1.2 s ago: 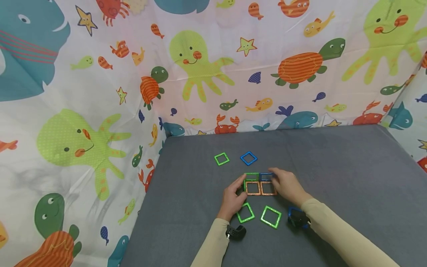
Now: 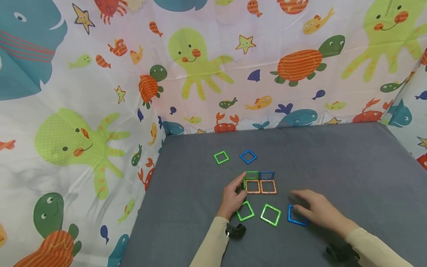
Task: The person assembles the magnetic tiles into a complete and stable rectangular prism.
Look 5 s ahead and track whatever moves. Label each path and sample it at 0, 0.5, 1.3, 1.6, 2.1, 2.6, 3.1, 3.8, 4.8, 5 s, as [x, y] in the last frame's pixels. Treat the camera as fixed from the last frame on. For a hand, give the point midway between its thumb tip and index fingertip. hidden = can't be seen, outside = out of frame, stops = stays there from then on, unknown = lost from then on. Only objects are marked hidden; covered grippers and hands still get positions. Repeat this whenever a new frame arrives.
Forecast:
blue square magnetic tile: [297, 215] [297, 215] [296, 215] [296, 213] [295, 209] [294, 201] [295, 198] [285, 190] [279, 183] [278, 182]
right hand: [291, 197] [291, 217] [292, 216] [291, 213] [293, 205] [292, 197] [293, 193] [285, 180] [279, 174] [277, 174]

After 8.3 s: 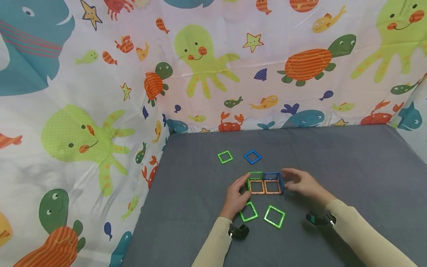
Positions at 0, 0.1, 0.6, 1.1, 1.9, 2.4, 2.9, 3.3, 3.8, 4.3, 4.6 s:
left hand: [250, 181] [250, 181] [250, 181] [250, 181] [250, 181] [250, 181] [248, 178] [259, 170] [265, 173] stops

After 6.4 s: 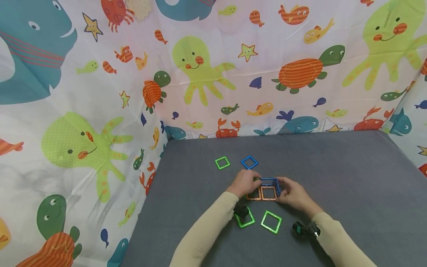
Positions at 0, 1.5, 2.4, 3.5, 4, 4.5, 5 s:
green square magnetic tile: [222, 162] [224, 162] [223, 164] [241, 165] [260, 174] [269, 184] [272, 186]
left hand: [263, 179] [229, 161] [228, 163] [247, 164] [265, 175] [274, 184] [277, 187]

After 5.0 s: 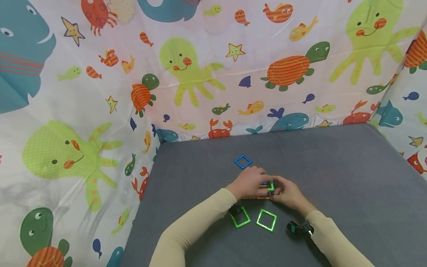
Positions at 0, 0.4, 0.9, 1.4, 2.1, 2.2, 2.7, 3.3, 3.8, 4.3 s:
left hand: [271, 185] [271, 185] [271, 185] [271, 185] [271, 186] [271, 186] [267, 173] [249, 155] [249, 159] [250, 162]

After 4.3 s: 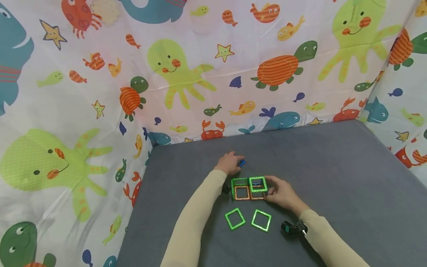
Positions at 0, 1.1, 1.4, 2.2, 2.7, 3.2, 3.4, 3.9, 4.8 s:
blue square magnetic tile: [240, 163] [238, 166] [237, 166] [235, 167] [240, 178] [241, 185] stops
left hand: [244, 162] [241, 165] [240, 166] [237, 166] [244, 178] [245, 184] stops

